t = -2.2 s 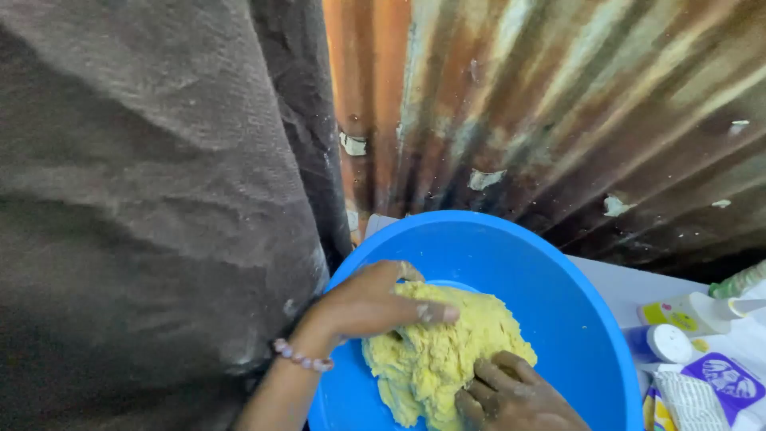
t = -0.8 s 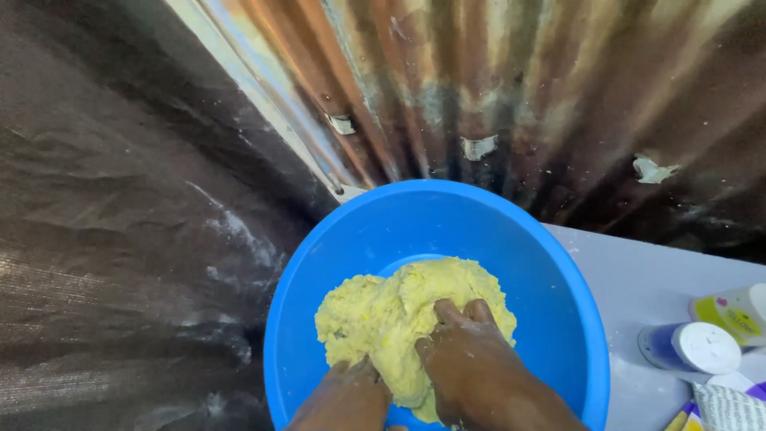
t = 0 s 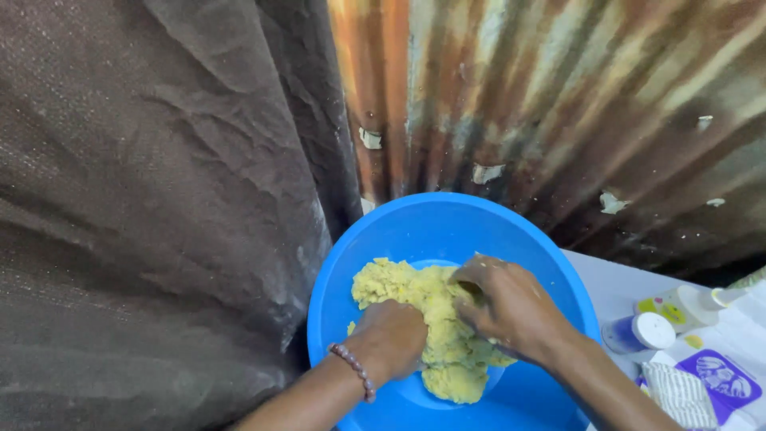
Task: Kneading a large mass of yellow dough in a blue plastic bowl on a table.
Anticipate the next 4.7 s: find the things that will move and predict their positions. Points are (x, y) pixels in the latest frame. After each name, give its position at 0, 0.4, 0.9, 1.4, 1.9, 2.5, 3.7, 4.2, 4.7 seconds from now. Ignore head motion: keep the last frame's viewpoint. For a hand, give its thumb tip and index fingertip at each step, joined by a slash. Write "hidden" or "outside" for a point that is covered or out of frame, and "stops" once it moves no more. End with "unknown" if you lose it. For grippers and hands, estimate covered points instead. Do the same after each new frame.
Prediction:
yellow dough: (431, 321) (443, 298) (436, 315) (442, 318) (459, 331) (441, 319) (467, 361) (456, 359) (433, 333)
left hand: (411, 352)/(396, 362) (396, 321)/(399, 319) (406, 346)/(400, 335) (414, 308)/(366, 270) (446, 318)/(383, 275) (395, 272)/(374, 267) (444, 313)/(426, 296) (402, 326)/(416, 267) (439, 265)/(404, 266)

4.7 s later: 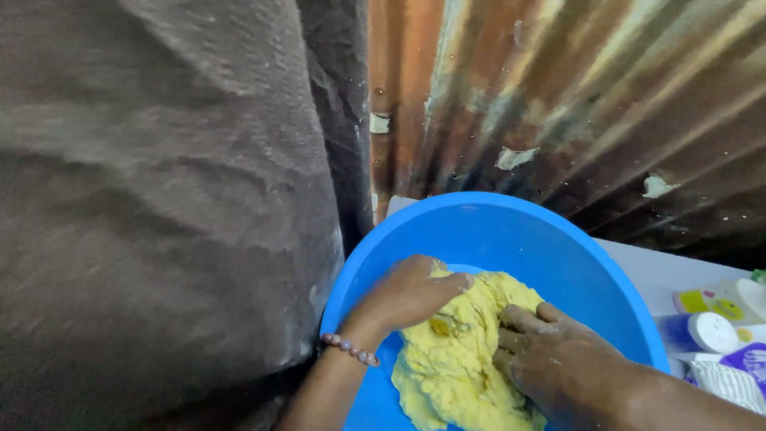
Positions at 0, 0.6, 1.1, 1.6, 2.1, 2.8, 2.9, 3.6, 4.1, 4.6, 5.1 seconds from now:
yellow dough: (464, 347) (492, 347) (463, 341) (477, 338) (475, 348) (471, 347) (474, 340) (465, 332) (467, 332) (467, 339) (499, 350)
left hand: (475, 277)/(432, 279) (527, 376)/(464, 326) (485, 426)/(475, 368) (453, 350)/(457, 367) (436, 343)/(460, 365) (436, 336)/(462, 352) (441, 331)/(462, 344) (448, 315)/(376, 266) (488, 342)/(426, 308) outside/(450, 375) (470, 338)/(429, 282)
right hand: (513, 388)/(508, 366) (496, 344)/(506, 347) (485, 312)/(462, 302) (509, 321)/(487, 297) (425, 271)/(439, 273) (503, 416)/(521, 412) (489, 417)/(527, 413) (464, 378)/(492, 382) (462, 357)/(486, 370) (486, 324)/(487, 331) (502, 351)/(494, 338)

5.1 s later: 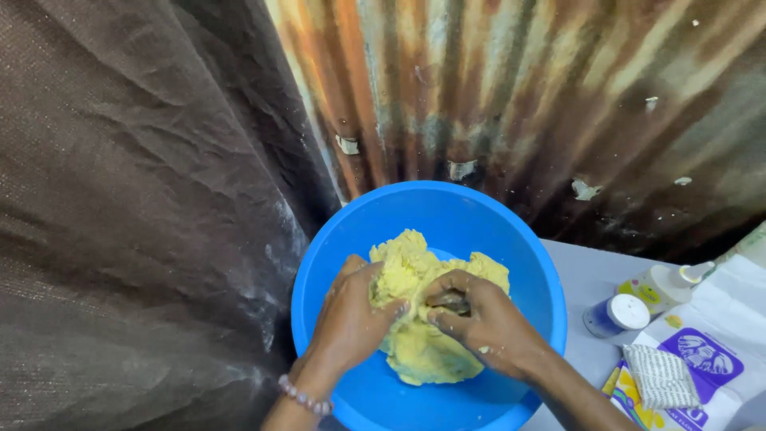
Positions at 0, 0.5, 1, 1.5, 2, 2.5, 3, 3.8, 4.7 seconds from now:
yellow dough: (431, 309) (460, 341) (444, 330) (447, 312) (438, 303) (443, 301) (448, 286) (433, 275) (438, 289)
left hand: (407, 299)/(381, 258) (446, 312)/(434, 265) (433, 290)/(404, 249) (421, 220)/(417, 221) (418, 228)/(391, 238) (424, 257)/(421, 240) (439, 266)/(402, 243) (449, 334)/(430, 319) (425, 304)/(427, 307)
right hand: (428, 306)/(426, 299) (433, 257)/(442, 246) (419, 309)/(413, 263) (453, 281)/(439, 251) (483, 353)/(458, 316) (480, 355)/(476, 338) (460, 349)/(490, 318) (465, 290)/(466, 272) (417, 261)/(422, 245)

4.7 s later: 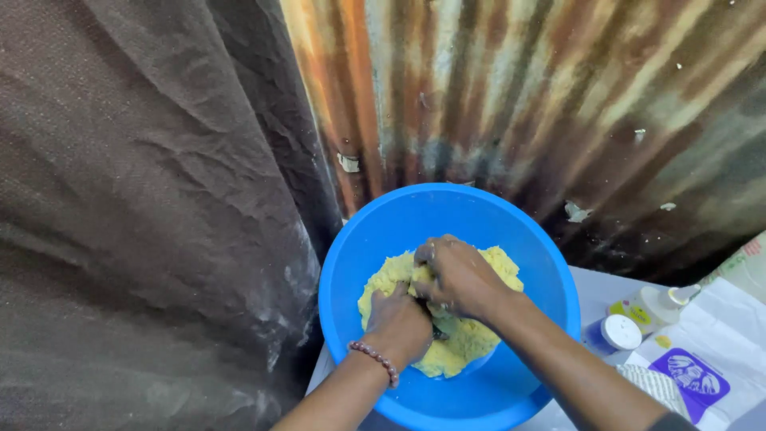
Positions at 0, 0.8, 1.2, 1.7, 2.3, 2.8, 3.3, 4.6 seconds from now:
yellow dough: (440, 309) (444, 278) (444, 292) (453, 336) (455, 339) (451, 340) (453, 346) (434, 339)
left hand: (427, 324)/(429, 326) (450, 340)/(425, 291) (438, 281)/(421, 232) (432, 292)/(391, 298) (420, 226)/(410, 240) (444, 261)/(418, 246) (452, 336)/(462, 294) (439, 312)/(437, 274)
right hand: (421, 280)/(426, 264) (464, 336)/(479, 342) (458, 335)/(471, 326) (493, 251)/(501, 265) (469, 240)/(470, 256) (432, 249)/(433, 259) (421, 254)/(453, 282) (449, 408)/(472, 359)

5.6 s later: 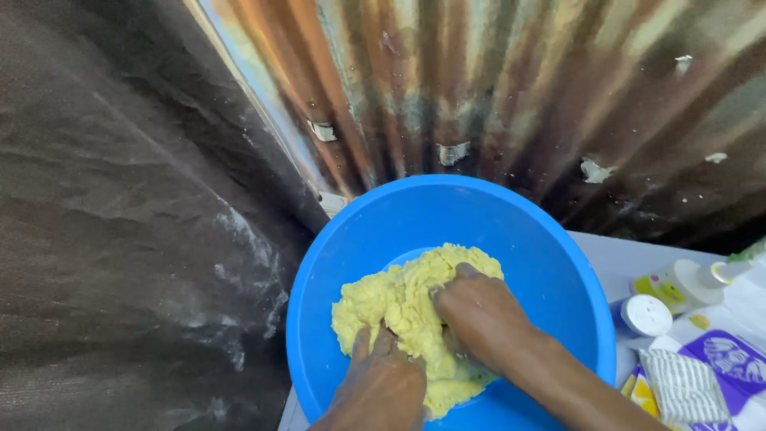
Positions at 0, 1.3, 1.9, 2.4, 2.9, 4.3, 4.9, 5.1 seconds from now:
yellow dough: (416, 321) (437, 337) (446, 340) (422, 339) (430, 344) (426, 338) (421, 328) (422, 329)
left hand: (417, 406)/(409, 380) (398, 312)/(400, 286) (422, 309)/(405, 247) (387, 283)/(389, 235) (389, 290)/(399, 236) (429, 407)/(411, 327) (398, 395)/(398, 345) (384, 347)/(379, 366)
right hand: (469, 314)/(463, 326) (441, 274)/(443, 246) (429, 236)/(471, 263) (416, 320)/(414, 284) outside/(460, 380) (465, 322)/(461, 319) (471, 325)/(463, 331) (457, 339)/(451, 320)

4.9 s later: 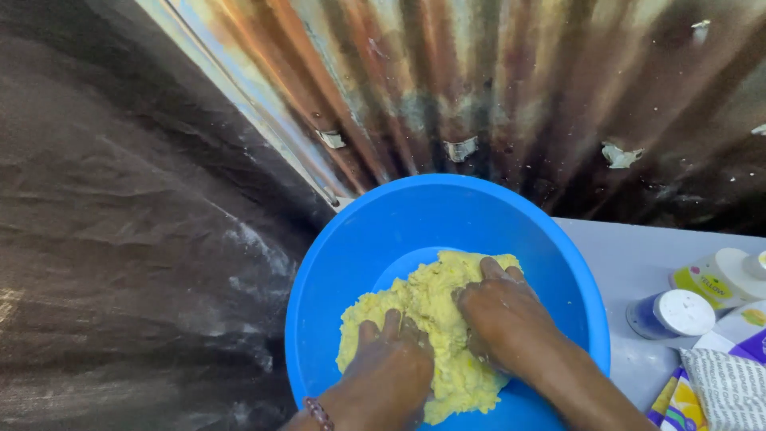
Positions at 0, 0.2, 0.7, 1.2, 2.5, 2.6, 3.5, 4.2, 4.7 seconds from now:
yellow dough: (436, 329) (436, 331) (433, 355) (432, 371) (412, 343) (413, 334) (412, 312) (427, 316) (407, 317)
left hand: (415, 397)/(414, 347) (399, 349)/(394, 368) (450, 380)/(406, 351) (432, 283)/(406, 249) (403, 335)/(394, 256) (405, 312)/(394, 261) (381, 277)/(408, 244) (416, 324)/(389, 280) (417, 421)/(390, 424)
right hand: (486, 325)/(478, 332) (472, 341)/(467, 321) (449, 299)/(488, 260) (452, 252)/(473, 286) (405, 276)/(397, 244) (416, 278)/(384, 233) (459, 379)/(460, 350) (449, 315)/(455, 316) (461, 290)/(449, 307)

